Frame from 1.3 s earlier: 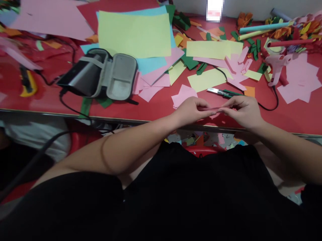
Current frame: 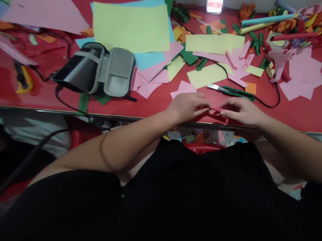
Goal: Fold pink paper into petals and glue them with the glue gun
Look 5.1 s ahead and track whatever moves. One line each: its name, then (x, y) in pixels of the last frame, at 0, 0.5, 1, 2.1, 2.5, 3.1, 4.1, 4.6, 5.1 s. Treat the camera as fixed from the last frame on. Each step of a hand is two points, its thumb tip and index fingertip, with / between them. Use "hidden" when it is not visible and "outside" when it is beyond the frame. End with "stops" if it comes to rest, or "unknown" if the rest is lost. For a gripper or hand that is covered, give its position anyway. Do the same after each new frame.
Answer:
pink paper petal piece: (217, 111) (219, 108) (221, 121) (222, 120) (221, 121) (221, 121) (218, 120) (213, 119) (209, 118)
left hand: (208, 108)/(209, 109) (210, 110)/(217, 106) (212, 114)/(213, 116) (207, 115)/(215, 115) (209, 115)/(216, 115) (208, 115)/(216, 115) (207, 114)/(213, 113) (211, 107)/(209, 106) (209, 104)/(209, 101)
right hand: (215, 114)/(218, 113) (218, 111)/(220, 113) (218, 112)/(220, 112) (218, 109)/(218, 112) (219, 111)/(217, 114) (220, 113)/(215, 116) (223, 117)/(218, 116) (217, 116)/(213, 116) (217, 118)/(210, 114)

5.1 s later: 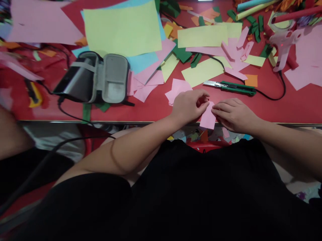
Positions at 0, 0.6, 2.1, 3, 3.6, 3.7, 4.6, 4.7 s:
pink paper petal piece: (208, 116) (208, 118) (209, 119) (205, 119) (203, 114) (203, 111) (216, 105) (211, 106)
left hand: (207, 102)/(208, 98) (210, 110)/(210, 110) (206, 115)/(212, 111) (209, 106)/(212, 103) (204, 101)/(206, 100) (203, 98)/(206, 96) (207, 100)/(208, 95) (209, 100)/(207, 100)
right hand: (217, 116)/(210, 112) (217, 115)/(210, 112) (218, 116)/(209, 112) (216, 107)/(216, 109) (211, 122)/(206, 120) (209, 125)/(205, 122) (219, 106)/(214, 110) (218, 109)/(212, 112)

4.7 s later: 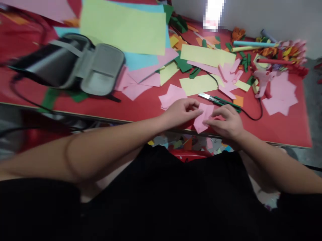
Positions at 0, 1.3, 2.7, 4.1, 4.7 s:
pink paper petal piece: (203, 118) (194, 120) stops
left hand: (201, 111)/(200, 111) (197, 109)/(197, 112) (193, 118)/(197, 119) (188, 119)/(194, 120) (190, 117)/(192, 117)
right hand: (209, 121)/(203, 123) (202, 128)/(198, 123) (205, 128)/(196, 124) (201, 130)/(197, 114) (201, 129)/(197, 116)

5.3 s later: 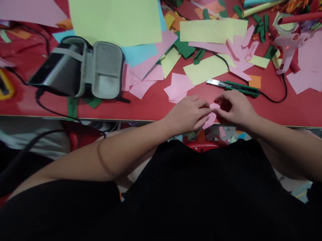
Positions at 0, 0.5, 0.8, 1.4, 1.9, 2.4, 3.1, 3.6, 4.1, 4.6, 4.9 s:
pink paper petal piece: (211, 116) (210, 117) (210, 117) (212, 112) (216, 112) (217, 112) (217, 114) (219, 112) (218, 112) (217, 112) (217, 106)
left hand: (208, 116)/(211, 112) (207, 113)/(211, 111) (207, 113)/(211, 111) (205, 113)/(210, 106) (206, 115)/(213, 108) (206, 114)/(213, 107) (205, 114)/(214, 109) (204, 115)/(216, 108) (204, 114)/(214, 107) (204, 112)/(212, 109) (208, 105)/(206, 107)
right hand: (212, 109)/(215, 105) (214, 110)/(214, 99) (212, 109)/(212, 98) (215, 101)/(213, 91) (217, 102)/(215, 94) (215, 102)/(212, 98) (214, 103)/(213, 104) (222, 104)/(215, 102) (232, 115)/(217, 109) (225, 109)/(217, 108) (223, 114)/(224, 107)

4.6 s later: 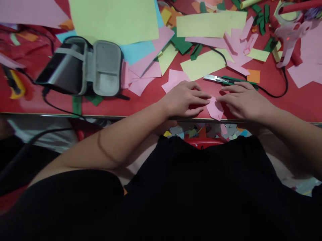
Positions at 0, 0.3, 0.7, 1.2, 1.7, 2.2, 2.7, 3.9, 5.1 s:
pink paper petal piece: (215, 108) (215, 102) stops
left hand: (202, 108)/(211, 106) (206, 101)/(205, 103) (207, 99)/(205, 100) (207, 101)/(206, 102) (207, 102)/(207, 103) (209, 97)/(209, 99) (209, 96)/(210, 97) (201, 102)/(206, 100) (209, 104)/(210, 103)
right hand: (223, 105)/(216, 104) (222, 110)/(223, 104) (222, 109)/(223, 110) (221, 106)/(225, 105) (220, 104)/(227, 105) (220, 99)/(222, 101) (222, 98)/(219, 100) (228, 100)/(222, 101) (224, 103)/(221, 105)

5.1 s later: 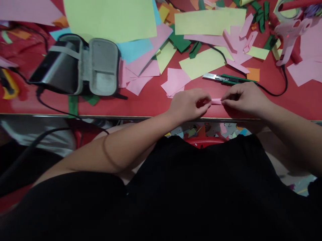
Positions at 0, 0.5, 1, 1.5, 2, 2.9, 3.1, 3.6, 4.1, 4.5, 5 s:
pink paper petal piece: (216, 101) (216, 102) (217, 101) (218, 102) (218, 101) (216, 101) (211, 101) (231, 53) stops
small pink paper square: (175, 82) (175, 82) (175, 82) (175, 82) (175, 82) (175, 82) (175, 82) (177, 81) (201, 94) (213, 102) (211, 100)
left hand: (209, 103)/(210, 102) (209, 105)/(208, 105) (206, 105)/(211, 104) (206, 111)/(210, 103) (208, 121)/(210, 102) (207, 115)/(209, 108) (197, 98)/(196, 98) (176, 90)/(170, 82) (193, 100)/(187, 104) (209, 113)/(210, 93) (206, 100)/(206, 97)
right hand: (223, 102)/(221, 103) (222, 104)/(219, 106) (227, 108)/(220, 106) (228, 109)/(221, 107) (231, 110)/(224, 106) (222, 104)/(221, 104) (218, 105)/(220, 104) (228, 91)/(225, 77) (213, 104)/(211, 93) (214, 101)/(224, 100) (213, 103)/(217, 99)

